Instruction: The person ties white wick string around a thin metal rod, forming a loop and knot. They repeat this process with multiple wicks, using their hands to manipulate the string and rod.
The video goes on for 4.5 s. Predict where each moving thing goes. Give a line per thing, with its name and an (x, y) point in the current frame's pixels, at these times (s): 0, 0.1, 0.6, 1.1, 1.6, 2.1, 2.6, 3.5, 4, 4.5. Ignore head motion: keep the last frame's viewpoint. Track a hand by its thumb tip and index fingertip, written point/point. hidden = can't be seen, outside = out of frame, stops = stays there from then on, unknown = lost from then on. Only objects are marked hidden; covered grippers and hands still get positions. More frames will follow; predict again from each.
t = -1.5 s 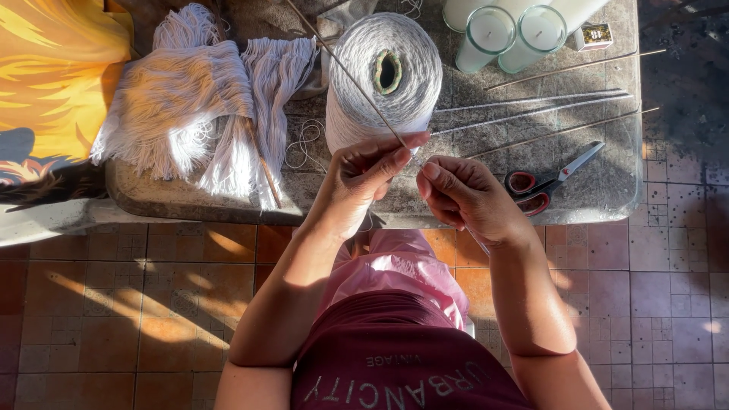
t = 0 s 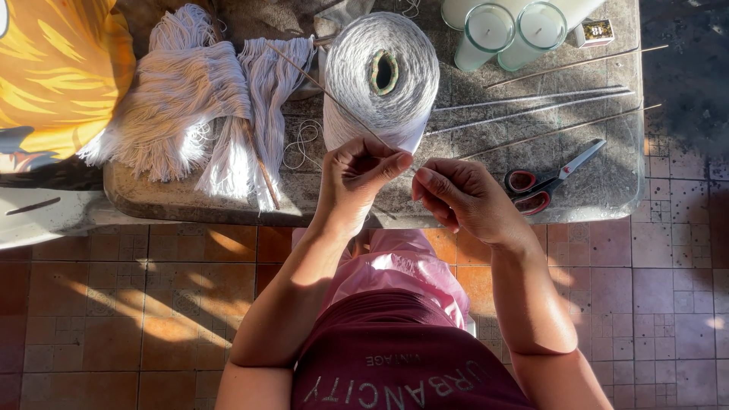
thin rod partly wrapped in white string: (410, 166) (411, 167) (413, 160) (410, 160) (413, 160) (422, 158) (424, 161) (422, 164) (429, 164) (427, 160)
left hand: (416, 156)/(405, 156) (417, 159)/(404, 155) (405, 156)/(403, 151) (405, 157)/(405, 151) (408, 155)/(408, 148) (410, 153)/(408, 148) (416, 156)/(418, 150) stops
right hand: (422, 171)/(419, 201) (420, 171)/(417, 198) (424, 164)/(419, 171) (412, 167)/(409, 171) (415, 164)/(413, 171) (415, 157)/(418, 156) (424, 161)/(423, 165) (422, 164)/(421, 175) (430, 160)/(430, 166) (425, 157)/(425, 161)

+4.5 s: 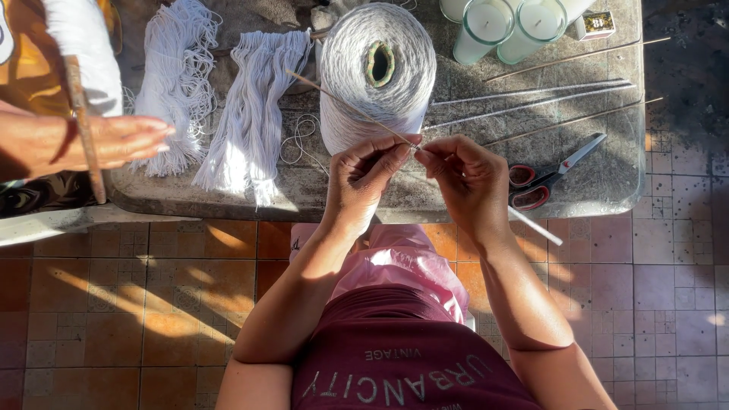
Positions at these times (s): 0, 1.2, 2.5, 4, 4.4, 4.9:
thin rod partly wrapped in white string: (423, 153) (426, 157) (421, 157) (433, 187) (436, 195) (458, 178)
white wick string strand: (415, 148) (417, 152) (414, 152) (425, 178) (423, 181) (428, 161)
left hand: (411, 144)/(414, 138) (412, 146)/(416, 137) (416, 145)/(419, 140) (442, 177)/(439, 169) (421, 181)/(428, 160) (424, 164)/(423, 156)
right hand: (421, 149)/(421, 153) (428, 149)/(420, 158) (426, 152)/(410, 169) (434, 182)/(432, 217) (434, 189)/(436, 224) (432, 165)/(437, 162)

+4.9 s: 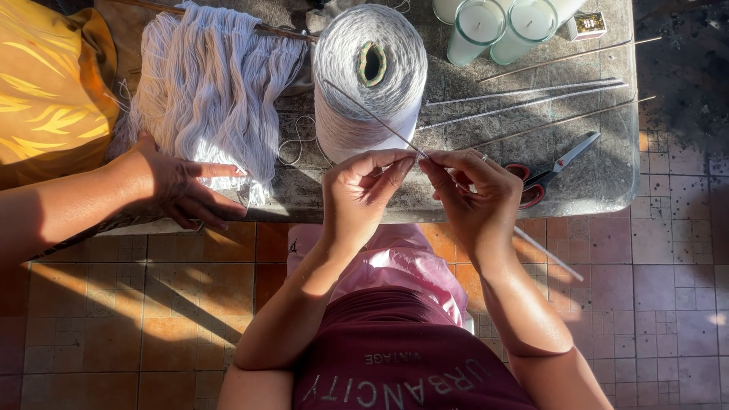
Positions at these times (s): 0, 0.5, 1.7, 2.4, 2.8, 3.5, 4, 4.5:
thin rod partly wrapped in white string: (449, 174) (437, 182) (435, 190) (431, 196) (434, 199) (454, 184) (442, 194) (436, 202)
white wick string strand: (419, 157) (412, 165) (415, 169) (419, 176) (419, 180) (414, 162) (411, 168) (414, 174)
left hand: (415, 160)/(414, 152) (409, 163)/(407, 152) (415, 165)/(413, 165) (435, 178)/(417, 168) (439, 187)/(422, 170) (404, 166)/(403, 155) (406, 166)/(406, 156) (426, 175)/(419, 169)
right hand: (423, 162)/(427, 158) (423, 167)/(415, 187) (415, 174)/(405, 193) (419, 179)/(421, 214) (418, 185)/(421, 219) (420, 165)/(423, 166) (413, 175)/(412, 181) (419, 179)/(418, 210)

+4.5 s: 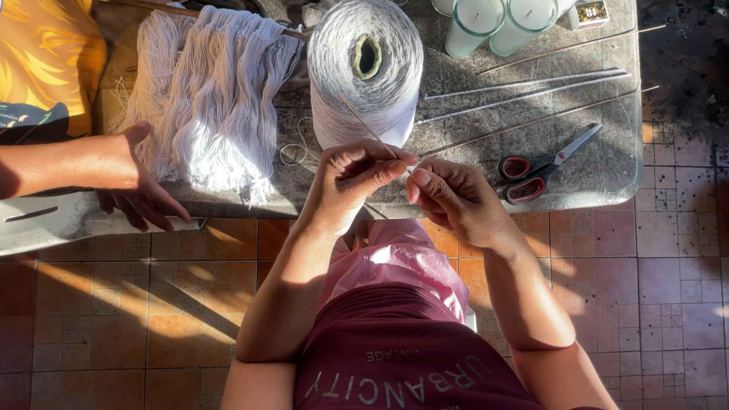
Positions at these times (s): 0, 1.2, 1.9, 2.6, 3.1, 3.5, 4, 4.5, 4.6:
thin rod partly wrapped in white string: (433, 196) (436, 204) (436, 198) (437, 198) (451, 189) (453, 190) (449, 193) (442, 203) (442, 204)
white wick string strand: (411, 167) (410, 177) (412, 171) (411, 162) (409, 156) (407, 157) (408, 153) (409, 160) (410, 161)
left hand: (422, 168)/(416, 162) (424, 183)/(412, 169) (404, 167)/(407, 145) (405, 160)/(404, 151) (407, 152)/(405, 143) (406, 151)/(406, 142) (405, 150)/(401, 143) (407, 154)/(406, 146) (410, 156)/(407, 147)
right hand: (416, 173)/(415, 205) (417, 179)/(419, 215) (422, 174)/(420, 207) (424, 169)/(417, 196) (417, 156)/(413, 176) (407, 162)/(409, 173) (410, 160)/(409, 167) (420, 163)/(413, 193) (419, 162)/(411, 191)

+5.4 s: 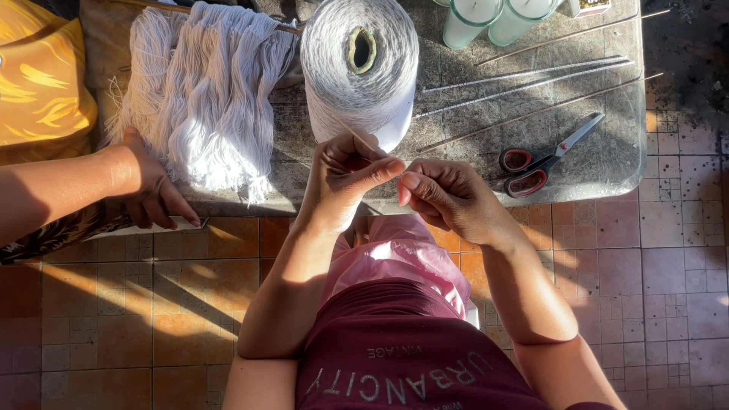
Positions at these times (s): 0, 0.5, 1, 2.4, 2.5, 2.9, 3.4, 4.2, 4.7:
thin rod partly wrapped in white string: (447, 207) (452, 208) (452, 210) (468, 186) (482, 186) (461, 183) (451, 199) (444, 194) (444, 192)
white wick string strand: (403, 171) (407, 167) (405, 168) (407, 152) (407, 152) (408, 155) (402, 162) (398, 158) (398, 153)
left hand: (419, 165)/(403, 162) (408, 165)/(401, 157) (401, 166)/(395, 158) (393, 162)/(391, 156) (395, 167)/(393, 161) (394, 162)/(392, 154) (398, 161)/(394, 152) (401, 153)/(398, 145) (394, 147)/(391, 138)
right hand: (406, 173)/(411, 204) (412, 175)/(415, 207) (410, 179)/(418, 211) (419, 159)/(419, 160) (418, 157)/(419, 154) (418, 159)/(421, 160) (405, 176)/(406, 182) (405, 163)/(399, 173) (399, 165)/(399, 159)

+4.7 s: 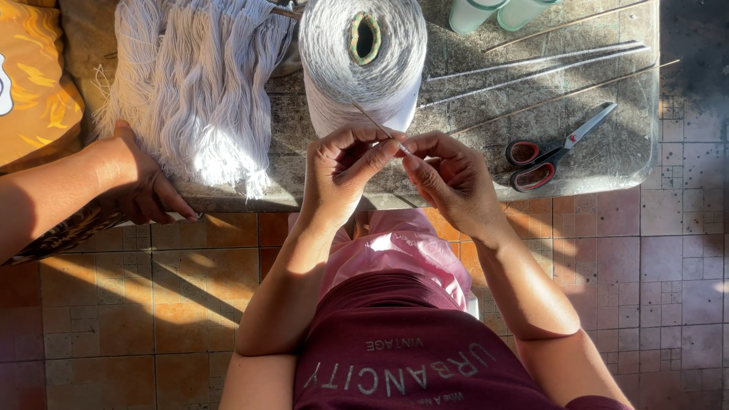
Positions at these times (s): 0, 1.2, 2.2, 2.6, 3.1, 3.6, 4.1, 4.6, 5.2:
thin rod partly wrapped in white string: (453, 192) (458, 209) (464, 214) (466, 222) (468, 229) (471, 228) (476, 197) (453, 218) (457, 223)
white wick string strand: (404, 150) (408, 166) (410, 174) (410, 181) (395, 183) (391, 183) (402, 149) (404, 171) (404, 169)
left hand: (401, 145)/(398, 136) (405, 161)/(404, 157) (405, 172)/(402, 165) (425, 181)/(411, 171) (412, 194)/(411, 168) (415, 217)/(409, 161) (398, 165)/(394, 153) (399, 164)/(399, 154) (399, 161)/(403, 151)
right hand: (405, 163)/(405, 156) (418, 168)/(419, 201) (421, 175)/(427, 211) (412, 190)/(419, 223) (412, 191)/(423, 229) (411, 191)/(424, 229) (411, 168)/(415, 152) (415, 172)/(413, 201) (407, 181)/(409, 183)

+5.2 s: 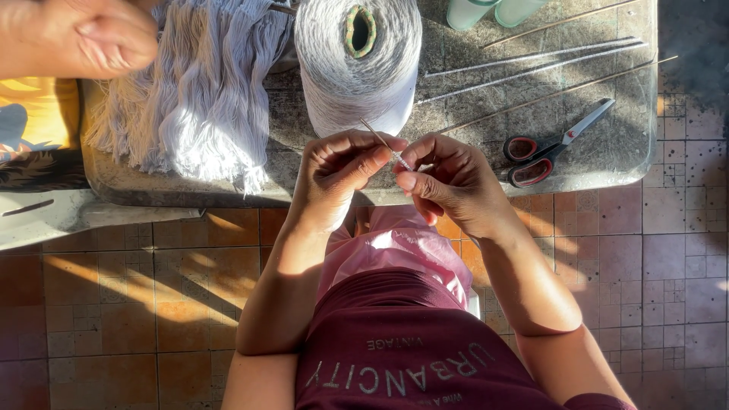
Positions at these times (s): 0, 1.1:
thin rod partly wrapped in white string: (452, 213) (466, 180)
right hand: (402, 171)/(405, 174) (396, 164)/(401, 157)

